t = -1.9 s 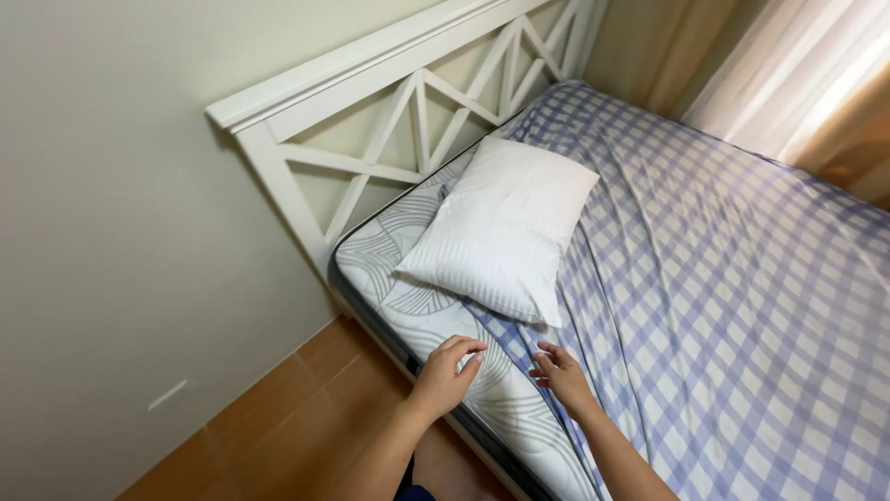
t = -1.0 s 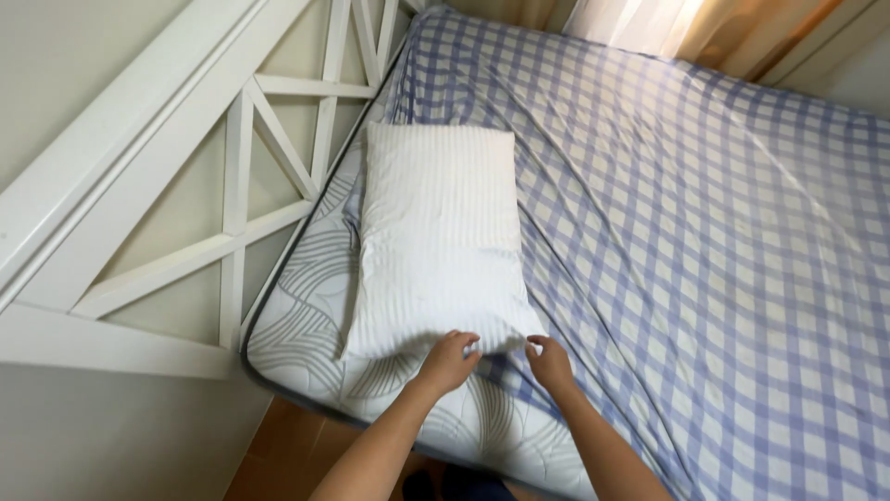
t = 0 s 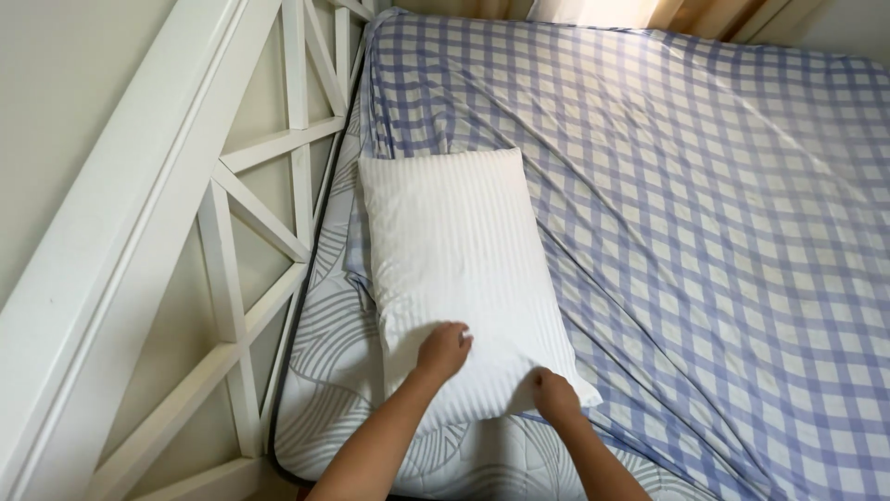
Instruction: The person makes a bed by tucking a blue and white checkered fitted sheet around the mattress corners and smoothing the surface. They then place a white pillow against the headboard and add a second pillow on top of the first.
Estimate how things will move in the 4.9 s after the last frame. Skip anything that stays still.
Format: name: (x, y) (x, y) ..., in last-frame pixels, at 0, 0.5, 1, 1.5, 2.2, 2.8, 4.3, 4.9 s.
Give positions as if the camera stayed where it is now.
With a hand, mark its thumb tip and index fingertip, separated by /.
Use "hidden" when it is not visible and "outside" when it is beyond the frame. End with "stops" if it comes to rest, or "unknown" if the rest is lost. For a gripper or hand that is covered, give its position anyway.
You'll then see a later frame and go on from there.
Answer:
white striped pillow: (464, 278) (455, 269) (469, 290) (468, 287) (541, 333) (630, 381) outside outside
left hand: (470, 339)/(465, 332) (475, 267)/(458, 277) (492, 277)/(469, 289) (473, 283)/(473, 292) (497, 309)/(506, 284) (630, 425)/(626, 417) outside outside
right hand: (536, 383)/(536, 378) (478, 358)/(483, 372) (480, 329)/(472, 343) (500, 321)/(481, 328) (542, 325)/(527, 339) (722, 439)/(700, 457) outside outside

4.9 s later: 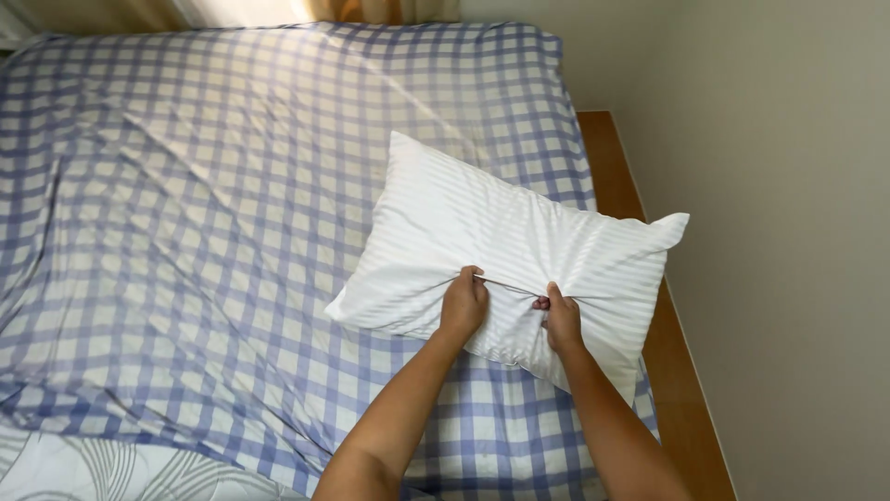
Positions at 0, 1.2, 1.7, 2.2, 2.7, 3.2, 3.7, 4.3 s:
white striped pillow: (510, 267) (544, 245) stops
blue and white checkered fitted sheet: (278, 216) (278, 216) (299, 268) (295, 271) (294, 293) (299, 307) (277, 315) (319, 318)
left hand: (480, 283)/(478, 273) (296, 441)/(309, 429) (284, 416)/(293, 404) (265, 430)/(292, 409) (258, 494)/(268, 493) outside outside (426, 485)/(421, 481)
right hand: (552, 282)/(545, 299) (348, 428)/(347, 423) (308, 456)/(320, 417) (341, 428)/(348, 428) outside outside/(376, 498) (444, 497)/(444, 495) (573, 466)/(564, 470)

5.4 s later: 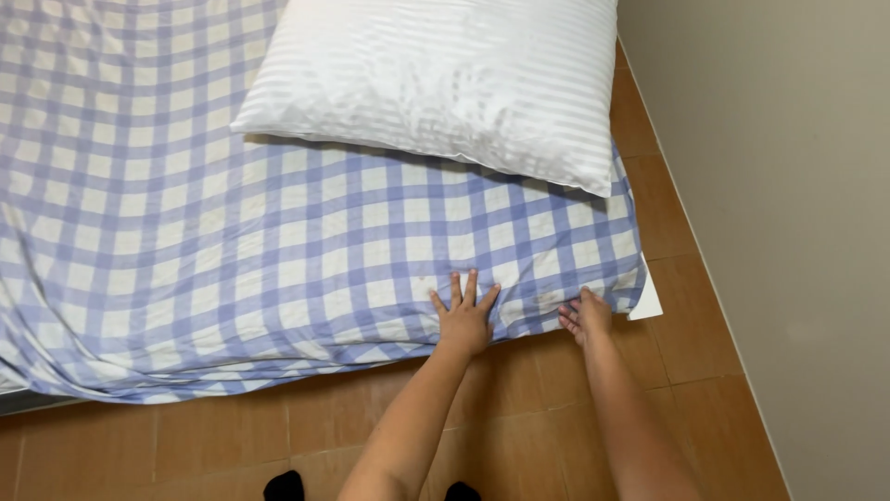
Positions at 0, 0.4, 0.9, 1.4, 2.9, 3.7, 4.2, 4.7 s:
blue and white checkered fitted sheet: (209, 195) (202, 184) (133, 171) (133, 171) (133, 171) (13, 74) outside outside
left hand: (489, 328)/(497, 286) (480, 324)/(497, 280) (380, 313)/(382, 285) (181, 384)/(188, 372) outside outside outside outside
right hand: (584, 287)/(581, 291) (605, 290)/(606, 295) (445, 298)/(456, 282) (258, 351)/(257, 350) outside/(11, 263) outside outside outside

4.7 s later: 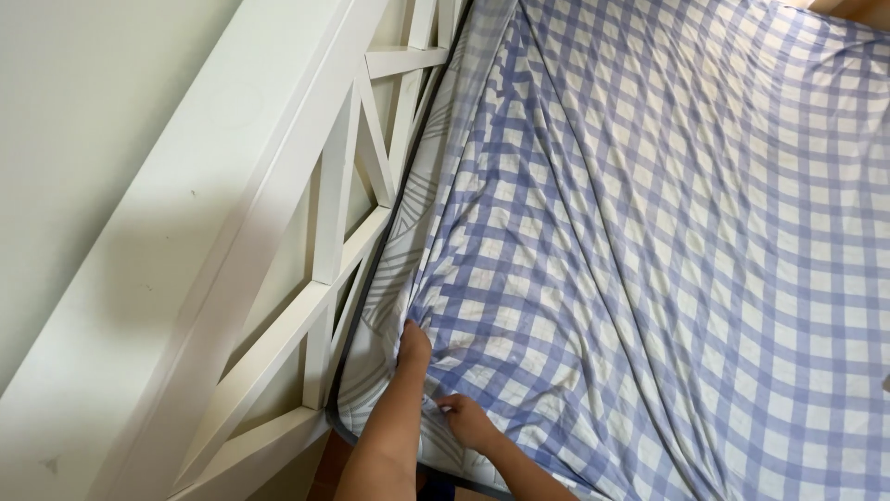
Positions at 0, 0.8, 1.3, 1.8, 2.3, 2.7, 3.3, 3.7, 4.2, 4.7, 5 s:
blue and white checkered fitted sheet: (674, 230) (623, 277) (613, 320) (560, 375) (547, 386) (548, 357) (567, 409) (561, 450) (612, 441) (639, 423) (652, 415)
left hand: (422, 327)/(414, 323) (368, 363)/(362, 333) (372, 363)/(382, 351) (344, 398)/(348, 376) (333, 407)/(322, 387) (329, 393)/(339, 380) (371, 500)/(364, 482) (328, 472)/(335, 463) outside/(390, 497) outside outside
right hand: (448, 415)/(436, 401) (464, 429)/(462, 416) (467, 438)/(470, 427) (403, 474)/(422, 456) (371, 483)/(372, 465) (367, 483)/(374, 457) outside outside outside outside outside

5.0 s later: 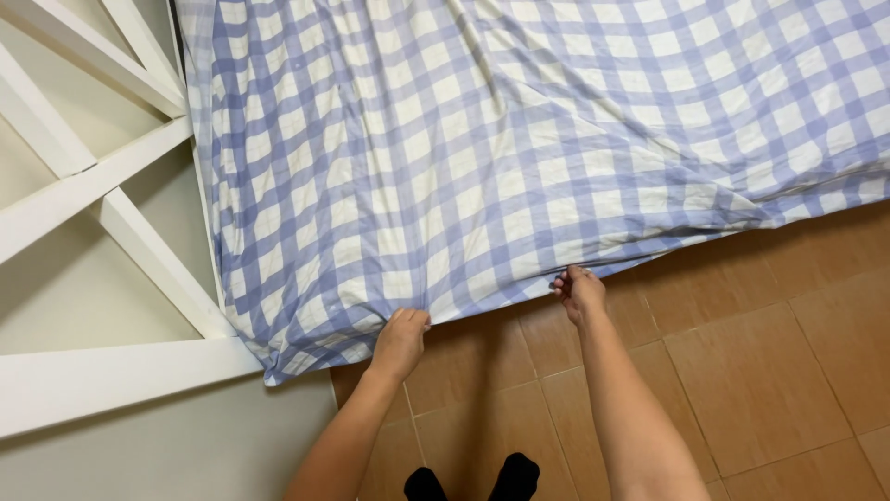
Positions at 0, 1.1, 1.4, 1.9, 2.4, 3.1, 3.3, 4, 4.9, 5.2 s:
blue and white checkered fitted sheet: (528, 125) outside outside outside (635, 18) (604, 61) (574, 81) (583, 99) (602, 72) (610, 17)
left hand: (424, 324)/(427, 323) (699, 248)/(691, 250) (754, 186)/(740, 178) (761, 160)/(755, 157) (789, 183)/(786, 172) (706, 228)/(704, 221) (663, 251)/(657, 236) (643, 255)/(625, 240) (651, 224)/(647, 228) (778, 209)/(764, 212)
right hand: (575, 264)/(573, 268) (784, 241)/(767, 248) (810, 215)/(793, 224) (823, 170)/(813, 185) (844, 152)/(832, 162) (881, 115)/(875, 124) (753, 198)/(750, 199) (752, 214)/(754, 209) (881, 164)/(883, 165) outside

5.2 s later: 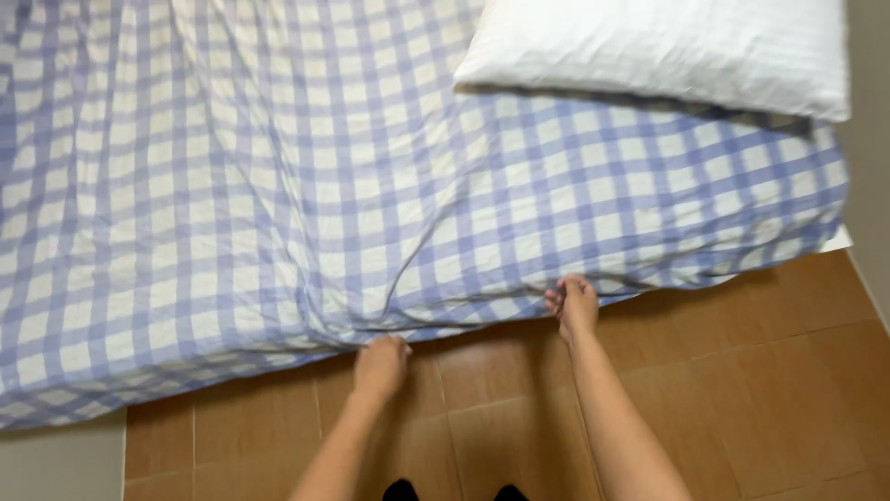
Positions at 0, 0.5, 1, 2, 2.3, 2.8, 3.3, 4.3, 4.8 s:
blue and white checkered fitted sheet: (355, 153) (333, 113) (333, 113) (471, 130) (430, 131) (299, 109) stops
left hand: (407, 349)/(401, 350) (575, 341)/(574, 326) (691, 276)/(680, 269) (773, 196)/(770, 195) (789, 211)/(781, 215) (749, 239)/(740, 237) (607, 266)/(592, 252) (81, 342)/(82, 334) outside
right hand: (571, 277)/(568, 277) (669, 298)/(652, 302) (769, 250)/(757, 257) (814, 165)/(814, 168) (820, 170)/(821, 179) (743, 223)/(731, 220) (612, 208)/(595, 206) (223, 211)/(239, 221) (116, 231)/(139, 242)

